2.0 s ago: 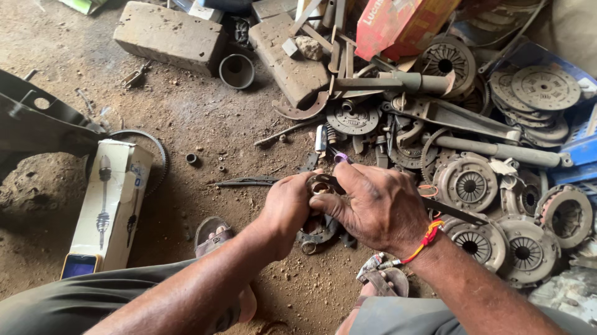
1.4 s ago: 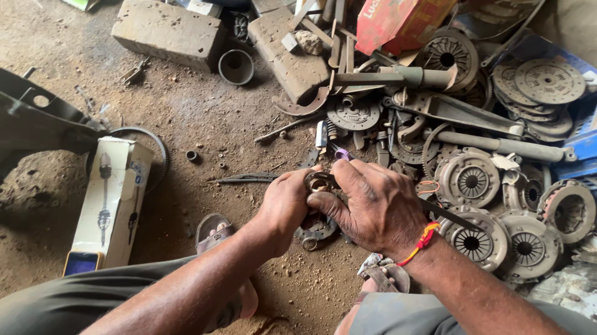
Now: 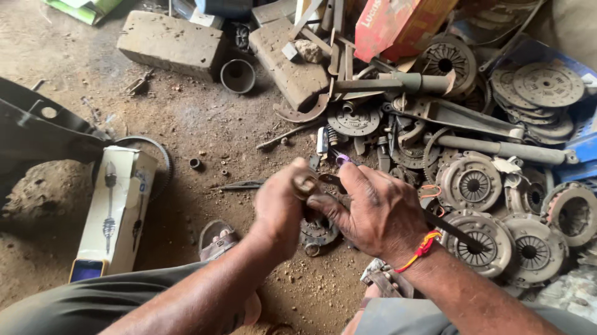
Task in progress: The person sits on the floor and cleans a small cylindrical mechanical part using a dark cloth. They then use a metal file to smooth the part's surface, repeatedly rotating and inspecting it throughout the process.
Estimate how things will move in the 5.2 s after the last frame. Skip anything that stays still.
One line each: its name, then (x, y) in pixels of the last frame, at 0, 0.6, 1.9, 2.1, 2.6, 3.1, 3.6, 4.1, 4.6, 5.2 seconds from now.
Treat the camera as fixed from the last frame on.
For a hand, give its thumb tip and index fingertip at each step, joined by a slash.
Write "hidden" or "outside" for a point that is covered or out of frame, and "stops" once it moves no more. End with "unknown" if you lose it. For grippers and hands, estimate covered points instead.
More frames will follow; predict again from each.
long flat metal file: (406, 207) (400, 211) (426, 225) (424, 219) (427, 221) (425, 220) (425, 224) (421, 226) (424, 223) (419, 221)
left hand: (290, 158)/(309, 171) (304, 160)/(315, 183) (303, 169)/(312, 187) (304, 165)/(312, 185) (307, 166)/(316, 181) (309, 163)/(318, 182) (305, 162)/(311, 184) (307, 165)/(317, 189) (306, 166)/(318, 186) (306, 166)/(320, 181)
right hand: (316, 204)/(350, 192) (339, 174)/(335, 158) (333, 185)/(329, 165) (332, 181)/(329, 161) (335, 180)/(331, 164) (336, 180)/(333, 163) (344, 178)/(340, 160) (336, 182)/(331, 165) (338, 180)/(332, 164) (333, 177)/(328, 162)

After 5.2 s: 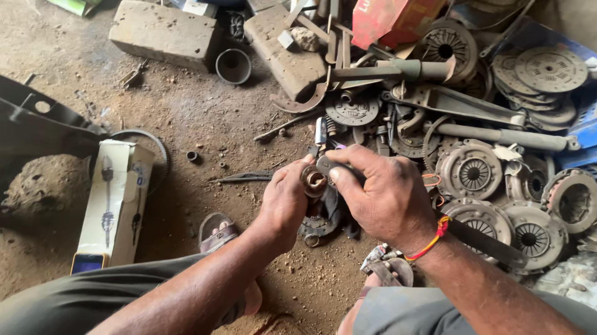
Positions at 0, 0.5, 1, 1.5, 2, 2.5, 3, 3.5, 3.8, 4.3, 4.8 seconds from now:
small cylindrical metal part with spring: (314, 180) (321, 182) (314, 181) (314, 186) (321, 190) (327, 168) (313, 170) (320, 184) (299, 168) (312, 179) (303, 170)
long flat metal file: (422, 211) (429, 211) (422, 210) (425, 202) (400, 200) (383, 186) (412, 202) (430, 201) (422, 207) (425, 202) (422, 211)
left hand: (306, 157)/(321, 172) (311, 158)/(327, 174) (307, 151)/(316, 178) (309, 151)/(322, 180) (308, 151)/(331, 175) (305, 154)/(335, 170) (299, 150)/(318, 170) (310, 165)/(324, 181) (283, 137)/(305, 168) (305, 157)/(316, 176) (295, 148)/(305, 169)
right hand: (333, 167)/(328, 152) (341, 167)/(336, 153) (337, 167)/(333, 149) (332, 177)/(327, 155) (313, 216)/(317, 163) (318, 185)/(337, 157) (355, 162)/(341, 133) (341, 172)/(329, 149) (344, 162)/(338, 138) (339, 174)/(327, 148) (335, 174)/(325, 151)

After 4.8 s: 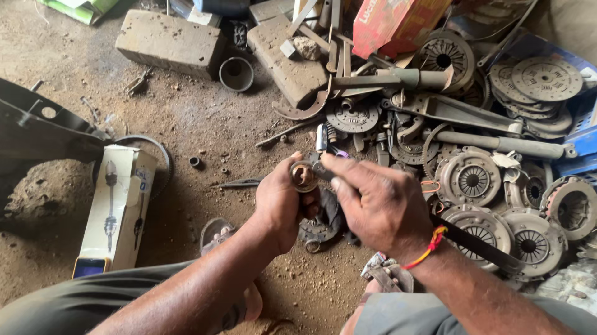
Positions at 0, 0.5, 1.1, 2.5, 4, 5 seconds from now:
small cylindrical metal part with spring: (303, 176) (319, 183) (319, 183) (309, 150) (337, 200) (317, 186)
long flat metal file: (420, 217) (402, 209) (413, 195) (335, 265) stops
dark cloth: (336, 215) hidden hidden (325, 202) (345, 217) (335, 183)
left hand: (296, 154)/(305, 175) (311, 164)/(321, 181) (315, 163)/(321, 188) (313, 156)/(309, 140) (333, 206)/(331, 193) (312, 181)/(327, 178)
right hand: (335, 180)/(326, 157) (322, 189)/(326, 155) (317, 193)/(326, 171) (335, 204)/(338, 197) (343, 177)/(341, 178) (321, 178)/(327, 171)

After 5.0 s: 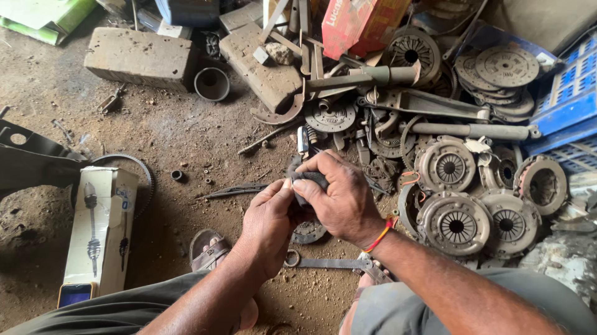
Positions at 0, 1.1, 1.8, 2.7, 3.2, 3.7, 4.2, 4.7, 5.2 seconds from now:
small cylindrical metal part with spring: (295, 189) (292, 188) (306, 189) (298, 179) (294, 202) hidden hidden hidden (313, 188)
dark cloth: (310, 184) (306, 188) (322, 174) (330, 175) (337, 156) (281, 189) (316, 162) (319, 161) (333, 154)
left hand: (290, 185)/(306, 181) (278, 173)/(299, 197) (290, 176)/(309, 201) (285, 170)/(304, 176) (268, 162)/(294, 163) (232, 146)/(274, 149) (272, 153)/(294, 159) (321, 186)/(322, 189) (319, 191)/(308, 180)
right hand: (297, 181)/(302, 173) (294, 190)/(289, 174) (329, 153)/(320, 155) (344, 154)/(328, 150) (370, 131)/(350, 124) (279, 226)/(264, 180) (309, 176)/(305, 155) (315, 165)/(314, 153) (353, 135)/(343, 132)

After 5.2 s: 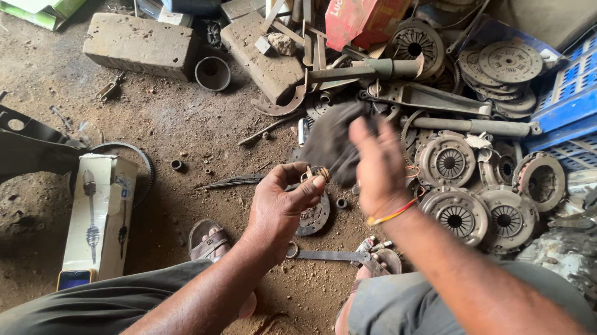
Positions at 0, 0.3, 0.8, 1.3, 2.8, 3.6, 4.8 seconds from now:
small cylindrical metal part with spring: (315, 176) (301, 162) (322, 179) (304, 152) (319, 170) (311, 170) (323, 175)
dark cloth: (336, 141) (318, 158) (330, 163) (338, 139) (339, 151) (324, 152) (320, 158)
left hand: (321, 178)/(310, 168) (312, 164)/(302, 149) (335, 195)/(314, 175) (309, 164)/(296, 141) (326, 178)/(316, 166) (330, 179)/(312, 164) (317, 174)/(321, 166)
right hand: (357, 122)/(346, 119) (316, 156)/(306, 147) (329, 152)/(325, 152) (356, 121)/(338, 115) (329, 150)/(325, 149) (319, 157)/(316, 151) (335, 145)/(320, 142)

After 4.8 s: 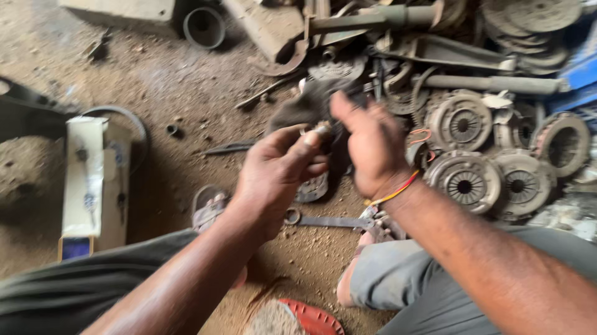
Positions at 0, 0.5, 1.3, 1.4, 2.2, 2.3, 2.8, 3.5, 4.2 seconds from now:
small cylindrical metal part with spring: (320, 136) (314, 128) (328, 135) (324, 129) (310, 128) (309, 124) (304, 122) (301, 119) (280, 102)
long flat metal file: (325, 221) (325, 221) (325, 221) (325, 221) (325, 221) (322, 221) (312, 219) (299, 216) (299, 64)
dark cloth: (315, 112) (340, 95) (339, 115) (333, 107) (275, 129) (268, 131) (268, 131) hidden hidden
left hand: (313, 134)/(319, 126) (305, 130)/(312, 108) (321, 130)/(326, 119) (315, 123)/(320, 114) (300, 125)/(309, 112) (300, 127)/(307, 115) (299, 119)/(310, 114) (300, 118)/(304, 108) (276, 98)/(285, 92)
right hand: (334, 99)/(316, 96) (373, 76)/(345, 75) (347, 96)/(329, 100) (354, 84)/(331, 90) (319, 232)/(320, 213) (323, 241)/(317, 220) (321, 228)/(325, 217) (304, 217)/(312, 210) (334, 106)/(331, 80)

